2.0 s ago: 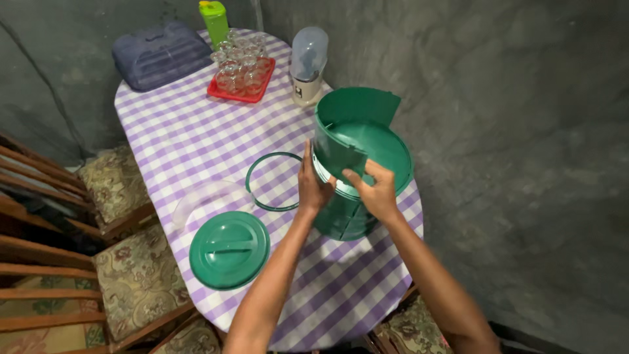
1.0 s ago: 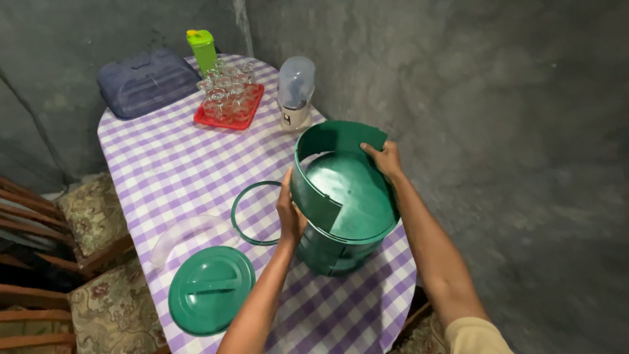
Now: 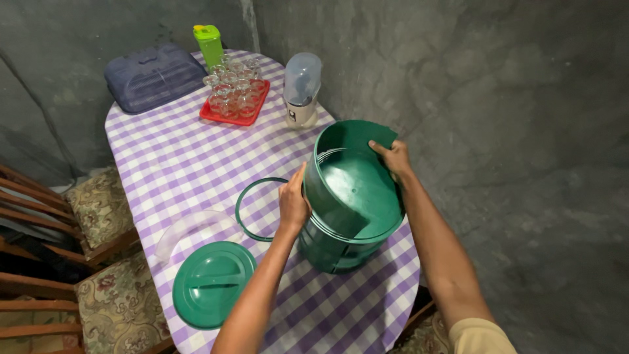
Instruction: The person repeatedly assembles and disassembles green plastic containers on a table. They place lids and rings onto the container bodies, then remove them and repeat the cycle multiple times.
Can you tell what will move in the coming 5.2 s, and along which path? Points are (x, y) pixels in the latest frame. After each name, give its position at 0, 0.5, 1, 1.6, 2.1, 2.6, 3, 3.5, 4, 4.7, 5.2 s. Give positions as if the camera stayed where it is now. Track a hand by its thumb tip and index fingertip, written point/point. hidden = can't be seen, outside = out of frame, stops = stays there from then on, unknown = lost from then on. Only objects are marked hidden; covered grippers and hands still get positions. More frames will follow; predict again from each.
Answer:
curved green plastic panel: (318, 152) (316, 165) (316, 170) (331, 90) (297, 126) (213, 157) (201, 182) (221, 169) (194, 152) (181, 184) (185, 183)
left hand: (305, 185)/(305, 162) (305, 184)/(307, 170) (308, 183)/(310, 170) (305, 191)/(309, 179) (232, 178)/(243, 167) (131, 232)/(145, 208) (156, 232)/(148, 220) (181, 205)/(177, 195) (163, 216)/(153, 201) (170, 257)/(166, 245) (170, 209)/(167, 212)
right hand: (371, 143)/(371, 144) (356, 138)/(357, 126) (358, 134)/(362, 130) (396, 99)/(413, 105) (360, 120)/(363, 115) (285, 165)/(290, 168) (261, 188)/(266, 184) (274, 198)/(278, 193) (249, 178)/(254, 173) (226, 190)/(226, 183) (231, 166)/(237, 165)

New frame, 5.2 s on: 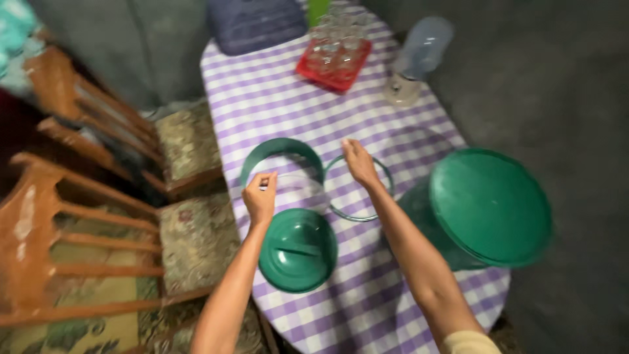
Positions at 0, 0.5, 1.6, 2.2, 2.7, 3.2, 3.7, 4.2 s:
flat round green plastic tray: (490, 206) (490, 206) (490, 206) (508, 216) (509, 219) (513, 221) (516, 220) (567, 205)
left hand: (274, 175)/(271, 177) (419, 198)/(417, 187) (430, 174)/(430, 159) (437, 229)/(428, 194) (448, 247)/(428, 197) (445, 228)/(429, 193) (445, 224)/(433, 193) (442, 210)/(431, 183)
right hand: (344, 143)/(346, 142) (522, 177)/(521, 167) (506, 264)/(526, 247) (469, 265)/(478, 255) (470, 262)/(473, 250) (473, 261)/(477, 252) (472, 258)/(476, 241) (550, 237)/(559, 227)

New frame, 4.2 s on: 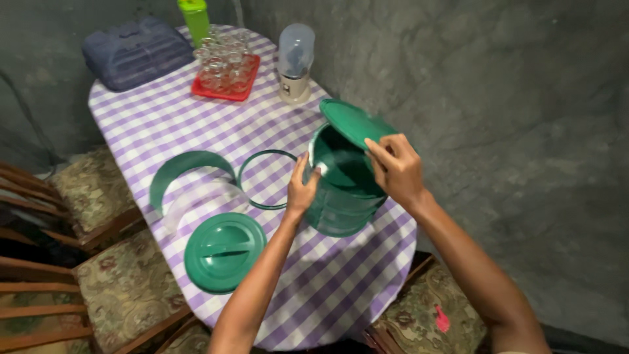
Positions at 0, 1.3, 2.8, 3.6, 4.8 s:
flat round green plastic tray: (360, 124) (291, 280) (304, 272) stops
left hand: (320, 169)/(307, 151) (260, 306)/(257, 295) (300, 218)/(291, 205) (331, 201)/(326, 198) (333, 194)/(306, 168)
right hand: (370, 153)/(366, 142) (327, 257)/(324, 241) (315, 228)/(316, 221) (339, 197)/(339, 186) (326, 189)/(334, 185)

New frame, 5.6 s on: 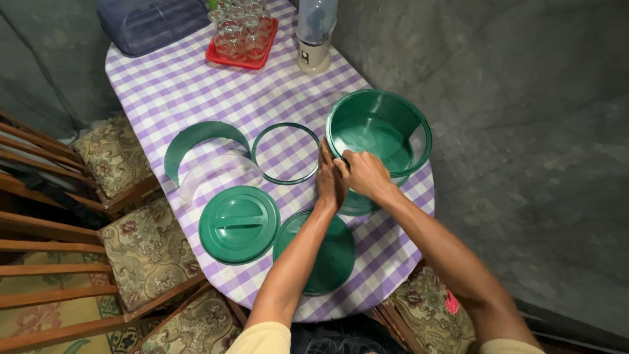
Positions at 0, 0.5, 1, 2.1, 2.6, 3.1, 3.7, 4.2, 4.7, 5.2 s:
green plastic ring: (378, 135) (377, 137) (380, 134) (385, 123) (392, 120) (384, 128) (392, 128) (394, 126) stops
left hand: (340, 157)/(322, 139) (350, 166)/(325, 138) (323, 144)/(319, 125) (336, 136)/(327, 116) (337, 142)/(330, 121) (336, 140)/(330, 125) (340, 132)/(334, 112) (343, 134)/(337, 107) (342, 134)/(338, 109) (343, 122)/(338, 108)
right hand: (336, 160)/(344, 160) (336, 161)/(344, 157) (321, 134)/(333, 140) (329, 128)/(339, 135) (344, 121)/(356, 134) (329, 118)/(341, 129) (339, 105)/(349, 117) (339, 104)/(348, 108) (349, 98)/(353, 105) (346, 100)/(356, 101)

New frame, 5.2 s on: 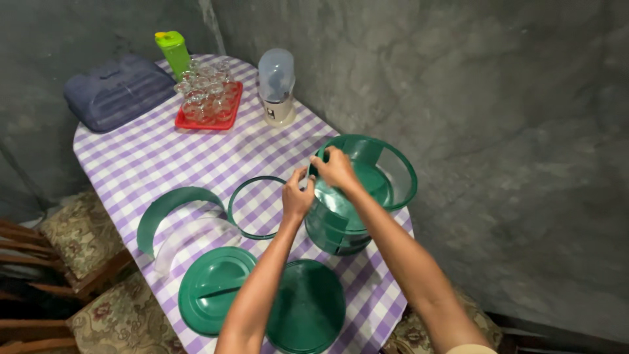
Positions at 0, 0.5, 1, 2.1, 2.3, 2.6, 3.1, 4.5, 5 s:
green plastic ring: (365, 174) (362, 172) (367, 171) (375, 158) (390, 156) (364, 147) (261, 162) (263, 210) (262, 210)
left hand: (313, 179)/(307, 167) (322, 167)/(319, 158) (315, 157)/(317, 147) (318, 153)/(319, 146) (314, 149)/(312, 144) (292, 145)/(302, 144) (219, 188)/(221, 181) (257, 258)/(257, 260) (281, 208)/(278, 200)
right hand: (313, 159)/(323, 158) (311, 159)/(333, 141) (318, 144)/(332, 142) (343, 131)/(345, 131) (342, 140)/(354, 122) (320, 187)/(318, 148) (277, 217)/(279, 206) (279, 228)/(280, 234) (285, 242)/(284, 242)

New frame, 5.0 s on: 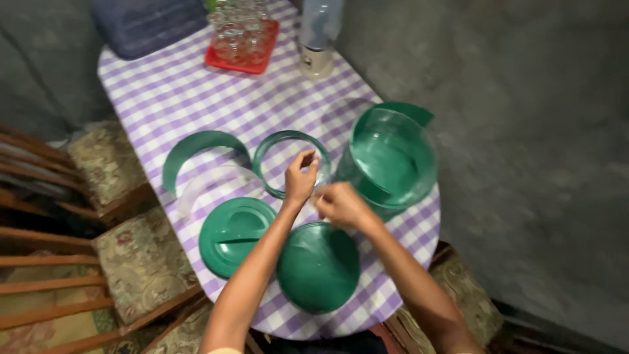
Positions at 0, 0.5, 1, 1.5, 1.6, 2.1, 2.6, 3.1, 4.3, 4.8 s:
curved clear plastic panel: (405, 130) (399, 123) (392, 97) (246, 181) (236, 191) (213, 190) (213, 174) (215, 174) (207, 180) (207, 180)
left hand: (316, 161)/(313, 152) (346, 161)/(341, 149) (277, 146)/(286, 142) (213, 195)/(209, 184) (208, 210)/(205, 203) (183, 217)/(179, 214) (190, 212)/(188, 206) (191, 219)/(187, 204) (244, 183)/(250, 169) (405, 297)/(425, 300)
right hand: (318, 197)/(316, 197) (428, 149)/(436, 149) (427, 118)/(426, 111) (286, 172)/(282, 169) (271, 182)/(268, 177) (262, 196)/(270, 193) (264, 179)/(266, 179) (263, 180)/(264, 178) (284, 187)/(281, 179) (331, 184)/(321, 173)

